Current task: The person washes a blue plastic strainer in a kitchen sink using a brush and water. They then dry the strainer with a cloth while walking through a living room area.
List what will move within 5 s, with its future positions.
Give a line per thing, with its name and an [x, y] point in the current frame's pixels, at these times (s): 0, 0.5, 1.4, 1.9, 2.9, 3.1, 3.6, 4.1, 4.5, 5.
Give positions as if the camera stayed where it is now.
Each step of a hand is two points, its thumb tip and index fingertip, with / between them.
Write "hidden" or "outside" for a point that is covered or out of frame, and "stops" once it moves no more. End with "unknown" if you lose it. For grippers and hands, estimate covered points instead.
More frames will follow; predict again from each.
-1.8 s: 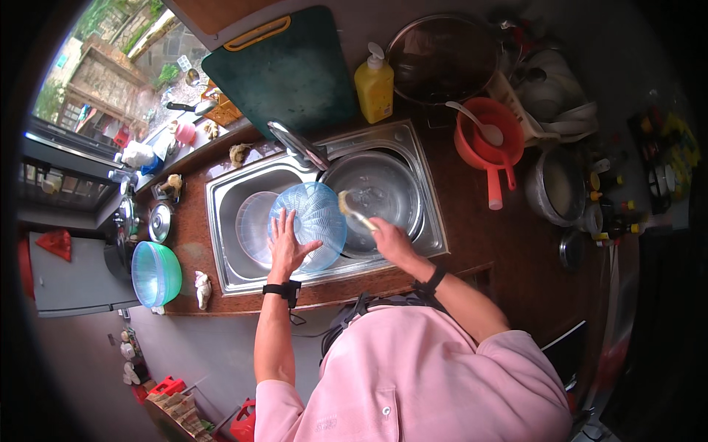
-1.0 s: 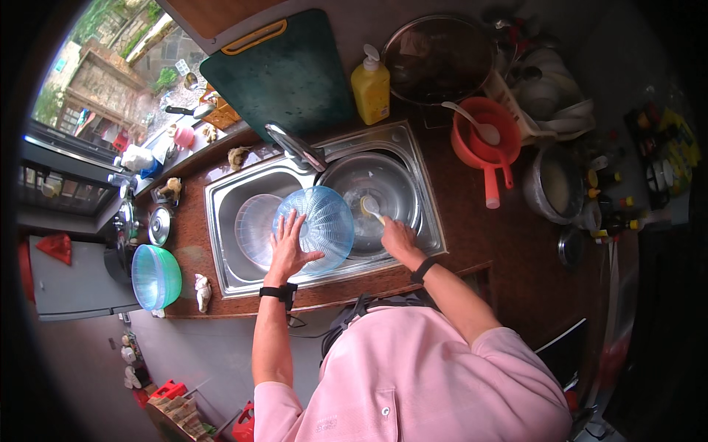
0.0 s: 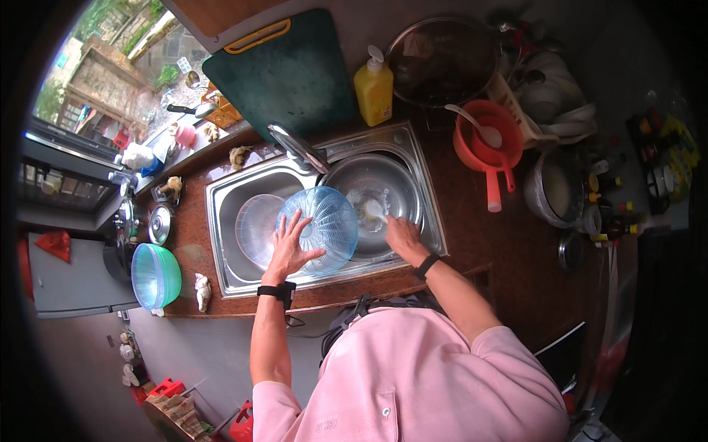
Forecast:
white dish brush: [379, 214] [341, 226] [350, 213] [374, 214] [322, 232] [330, 219] [342, 226] [366, 201] [345, 219] [389, 209]
right hand: [391, 227]/[390, 226] [366, 238]/[357, 226] [372, 224]/[370, 218] [390, 222]/[386, 219] [345, 242]/[337, 229] [350, 234]/[343, 221] [369, 235]/[350, 224] [378, 213]/[373, 201] [366, 234]/[359, 219] [395, 226]/[393, 221]

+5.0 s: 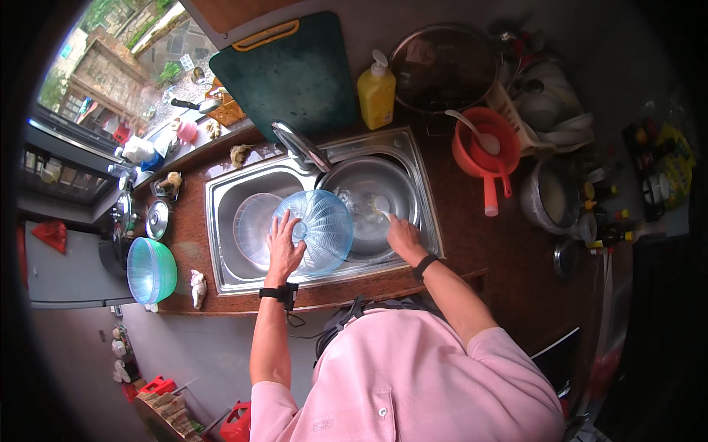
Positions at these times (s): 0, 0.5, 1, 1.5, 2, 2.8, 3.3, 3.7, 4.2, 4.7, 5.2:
white dish brush: [386, 212] [348, 226] [363, 235] [352, 226] [360, 210] [371, 208] [360, 208] [347, 208] [369, 215] [377, 215] [353, 218]
left hand: [304, 243]/[299, 221] [312, 236]/[300, 218] [306, 232]/[294, 218] [307, 236]/[298, 220] [307, 235]/[300, 218] [324, 240]/[300, 214] [328, 240]/[310, 213] [321, 236]/[312, 218] [315, 241]/[313, 222] [312, 239]/[309, 221] [307, 239]/[302, 221]
right hand: [392, 228]/[390, 224] [368, 247]/[364, 231] [375, 246]/[371, 239] [370, 241]/[366, 230] [370, 226]/[366, 214] [387, 222]/[382, 212] [375, 227]/[370, 213] [369, 218]/[365, 210] [383, 223]/[379, 218] [389, 225]/[387, 221] [371, 231]/[366, 221]

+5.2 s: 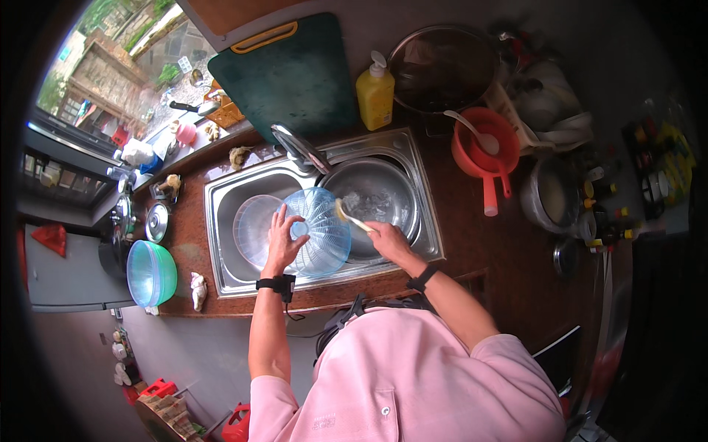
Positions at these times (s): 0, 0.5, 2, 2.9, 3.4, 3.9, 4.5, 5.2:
white dish brush: [353, 219] [362, 222] [376, 223] [357, 206] [374, 212] [359, 213] [358, 231] [356, 208]
right hand: [371, 232]/[366, 222] [375, 238]/[372, 227] [389, 233]/[386, 228] [378, 218]/[374, 209] [387, 225]/[385, 218] [375, 229]/[372, 220] [375, 238]/[373, 234] [372, 216]/[368, 210]

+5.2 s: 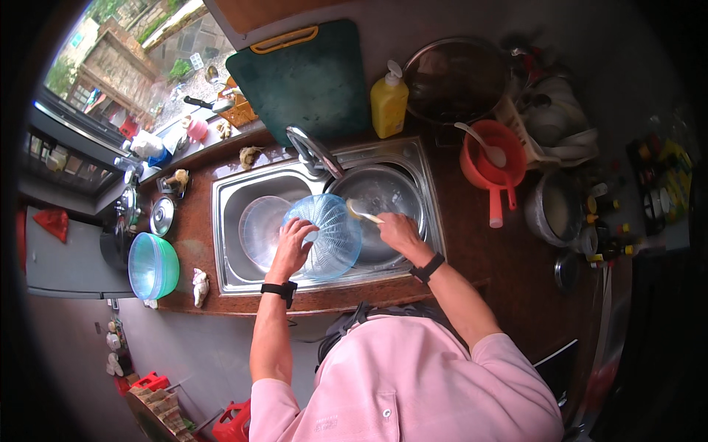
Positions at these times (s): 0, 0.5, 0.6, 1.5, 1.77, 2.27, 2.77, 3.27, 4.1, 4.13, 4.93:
blue plastic dome strainer: [322, 235] [328, 231] [330, 227] [291, 234] [291, 232] [306, 234] [311, 231] [317, 238] [314, 227] [315, 226] [309, 233]
white dish brush: [364, 214] [379, 232] [375, 233] [381, 217] [389, 229] [413, 230] [439, 252] [429, 257] [427, 267] stops
left hand: [311, 245]/[318, 230] [311, 240]/[315, 224] [309, 239]/[310, 221] [271, 255]/[272, 240] [270, 254]/[270, 240] [281, 247]/[274, 230] [291, 245]/[284, 227] [304, 245]/[296, 229] [289, 246]/[276, 229] [289, 247]/[275, 231] [268, 258]/[274, 249]
right hand: [379, 222]/[375, 217] [393, 239]/[392, 236] [390, 242]/[389, 237] [402, 234]/[402, 227] [413, 241]/[414, 237] [431, 246]/[432, 241] [460, 264]/[459, 256] [445, 258]/[445, 237] [339, 229]/[340, 241] [338, 229]/[340, 241] [359, 203]/[353, 209]

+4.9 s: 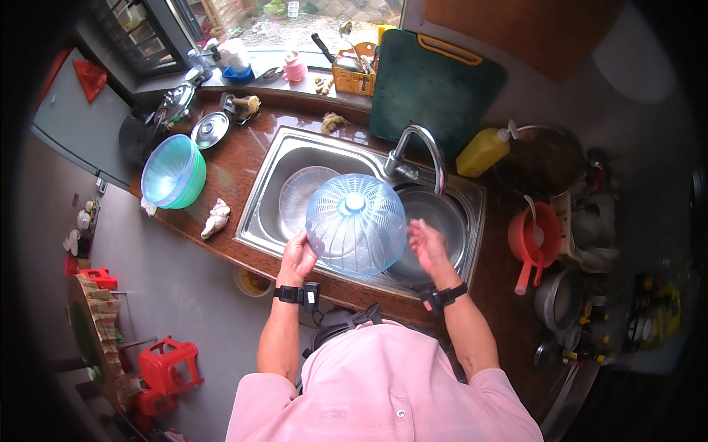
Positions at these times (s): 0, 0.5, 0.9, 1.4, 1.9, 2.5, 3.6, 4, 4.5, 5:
blue plastic dome strainer: [356, 223] [354, 214] [376, 217] [374, 244] [386, 249] [387, 228] [344, 218] [377, 229] stops
left hand: [305, 227]/[314, 221] [335, 252]/[344, 252] [310, 247]/[312, 246] [324, 230]/[336, 228] [346, 232]/[335, 233] [303, 237]/[303, 233] [317, 247]/[328, 250] [315, 254]/[319, 253] [308, 241]/[312, 233] [332, 256]/[320, 235]
right hand: [420, 220]/[411, 222] [382, 221]/[378, 225] [408, 217]/[406, 224] [416, 227]/[412, 232] [433, 253]/[420, 243] [415, 225]/[413, 224] [386, 229]/[378, 230] [420, 222]/[417, 224] [399, 248]/[404, 246] [379, 280]/[379, 277]

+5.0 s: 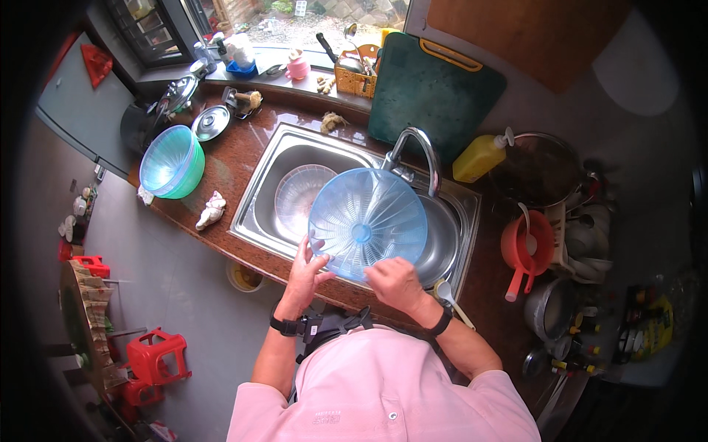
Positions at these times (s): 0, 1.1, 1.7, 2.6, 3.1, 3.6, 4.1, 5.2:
blue plastic dome strainer: [367, 224] [362, 226] [301, 231] [226, 239] [167, 312] [159, 342] [153, 363] outside
crumpled white cloth: [211, 210] [211, 210] [211, 210] [211, 210] [211, 210] [166, 271] [135, 329] outside
left hand: [324, 252]/[314, 231] [296, 267]/[299, 262] [280, 264]/[287, 259] [195, 306]/[201, 281] [186, 342]/[181, 340] [176, 368]/[177, 369] [169, 393]/[172, 388] outside
right hand: [370, 279]/[370, 275] [403, 214]/[402, 226] [355, 265]/[343, 264] [246, 281]/[234, 275] [186, 255]/[176, 250] [225, 203]/[227, 197] [125, 323]/[126, 321] outside

